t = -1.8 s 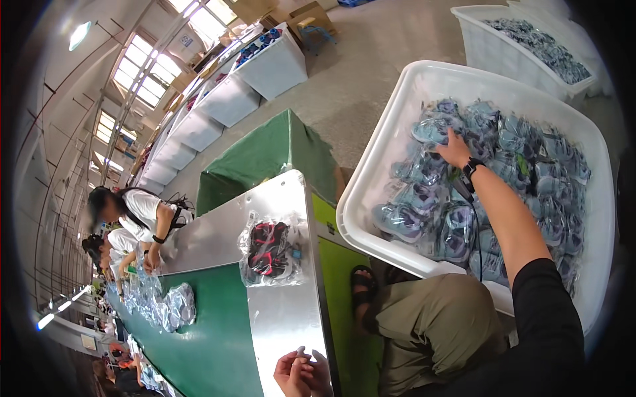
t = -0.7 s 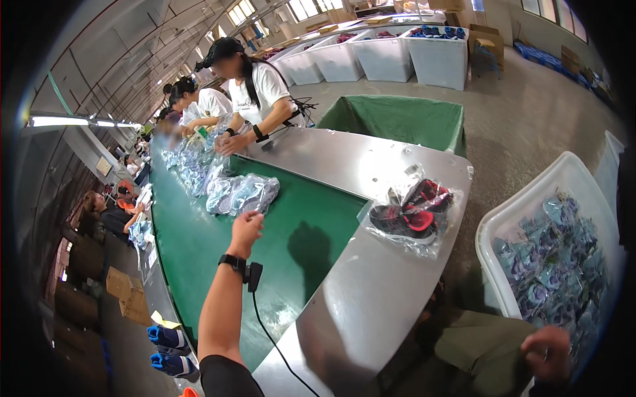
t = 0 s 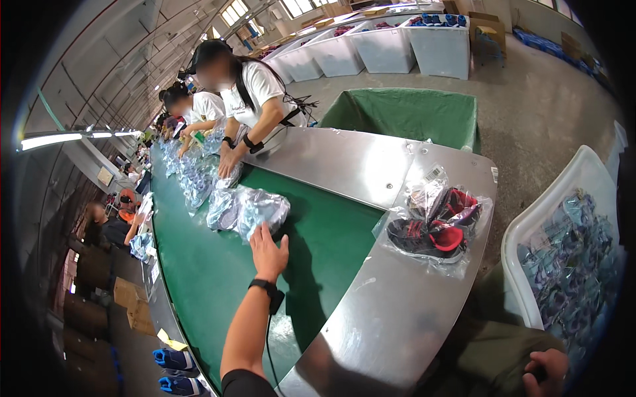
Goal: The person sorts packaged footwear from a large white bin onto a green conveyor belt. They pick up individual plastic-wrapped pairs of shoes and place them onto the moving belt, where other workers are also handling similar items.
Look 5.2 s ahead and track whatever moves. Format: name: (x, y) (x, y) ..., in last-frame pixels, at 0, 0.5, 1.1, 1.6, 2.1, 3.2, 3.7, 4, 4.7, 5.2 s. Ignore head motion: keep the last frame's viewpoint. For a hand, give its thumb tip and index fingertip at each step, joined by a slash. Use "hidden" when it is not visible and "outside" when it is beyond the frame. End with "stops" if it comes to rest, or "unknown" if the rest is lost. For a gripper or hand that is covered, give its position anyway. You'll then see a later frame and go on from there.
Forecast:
bagged pair of light blue shoes: (262, 211) (274, 255) (304, 268) (444, 329) (511, 325) (588, 196) stops
left hand: (283, 237)/(262, 222) (260, 259)/(266, 258) (279, 275)/(295, 268) (406, 361)/(425, 337) (498, 365)/(507, 348) (410, 358)/(414, 349) (420, 345)/(428, 334) (439, 338)/(449, 322) stops
right hand: (531, 371)/(533, 354) (527, 376)/(533, 360) (526, 382)/(535, 364) outside (521, 384)/(532, 367) (579, 285)/(584, 253) outside/(438, 379) (452, 373)/(444, 355) (438, 388)/(436, 364) (434, 393)/(434, 361)

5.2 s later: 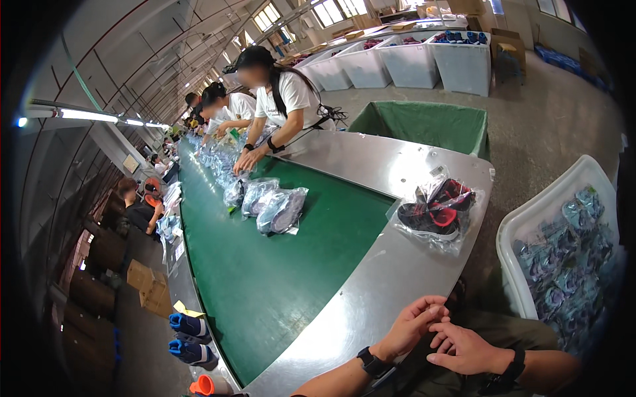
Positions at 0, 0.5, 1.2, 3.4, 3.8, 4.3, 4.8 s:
right hand: (428, 360)/(431, 332) (428, 363)/(429, 335) (426, 369)/(426, 344) unknown

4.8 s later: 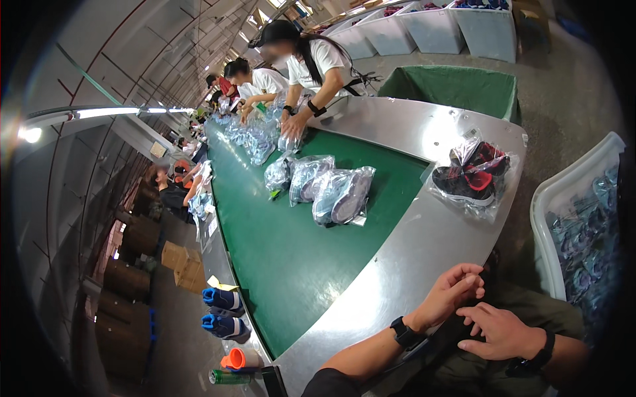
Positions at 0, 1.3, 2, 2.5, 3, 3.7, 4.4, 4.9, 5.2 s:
bagged pair of light blue shoes: (343, 196) (343, 196) (366, 201) (424, 268) (505, 289) hidden hidden hidden hidden
left hand: (471, 277)/(481, 269) (433, 265)/(441, 258) (350, 227)/(343, 222) (374, 268)/(362, 246) (427, 287)/(410, 256) (445, 291)/(439, 258) (405, 282)/(403, 261) (392, 285)/(394, 275) (379, 289)/(381, 278)
right hand: (460, 349)/(461, 316) (467, 340)/(466, 313) (472, 329)/(472, 304) (469, 323)/(477, 310) (466, 329)/(476, 298) (583, 278)/(595, 250) unknown

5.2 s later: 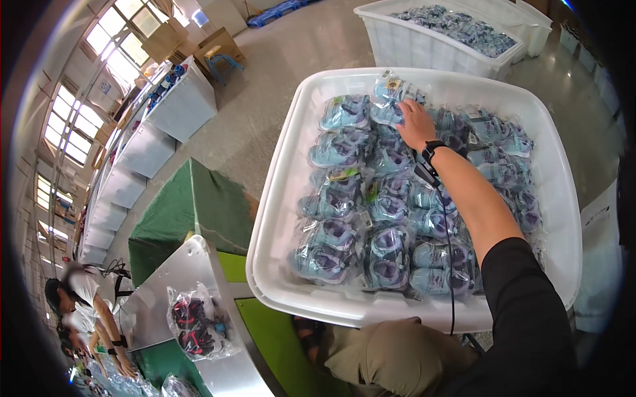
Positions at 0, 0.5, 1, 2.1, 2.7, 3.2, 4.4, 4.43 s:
bagged pair of light blue shoes: (396, 101) (395, 104) (389, 115) stops
bagged pair of light blue shoes: (177, 388) (177, 388) (177, 388) (177, 388) (211, 367) (251, 387) (285, 372) (284, 376)
left hand: outside outside outside outside (210, 396)/(212, 396) outside outside outside
right hand: (399, 125)/(399, 104) (409, 126)/(396, 108) (412, 129)/(407, 115) (418, 145)/(405, 124) outside (282, 395)/(265, 385) outside outside/(284, 393)

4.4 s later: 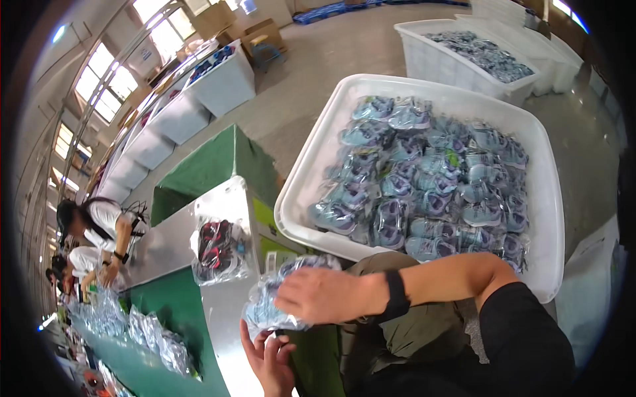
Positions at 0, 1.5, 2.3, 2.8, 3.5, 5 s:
bagged pair of light blue shoes: (288, 293) (406, 147) stops
bagged pair of light blue shoes: (175, 353) (189, 348) (201, 342) (211, 352) (245, 353) (395, 181)
left hand: (269, 338)/(251, 321) (184, 357)/(177, 361) (202, 359)/(201, 357) (225, 374)/(192, 366) (238, 372)/(210, 367) (262, 362)/(259, 356)
right hand: (299, 307)/(288, 298) (329, 311)/(324, 302) (333, 325)/(322, 312) (332, 325)/(322, 312) (328, 331)/(316, 321) (411, 234)/(405, 217)

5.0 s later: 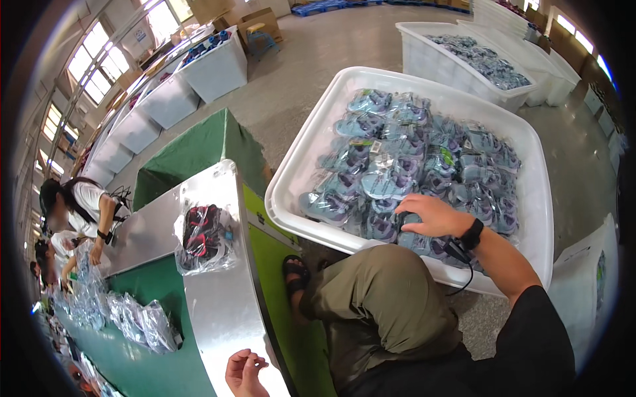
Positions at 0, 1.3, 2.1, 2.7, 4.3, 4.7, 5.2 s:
bagged pair of light blue shoes: (159, 327) (201, 327) (254, 324) (263, 326) (379, 172) (378, 200) (383, 191)
left hand: (251, 359)/(247, 353) (198, 353)/(182, 350) (234, 354)/(213, 334) (237, 354)/(226, 332) (234, 354)/(222, 343) (240, 352)/(231, 338) (161, 338)/(150, 343)
right hand: (407, 228)/(401, 210) (365, 303)/(348, 287) (316, 341)/(297, 319) (307, 336)/(271, 308) (410, 165)/(401, 148) (390, 217)/(385, 197) (456, 206)/(451, 184)

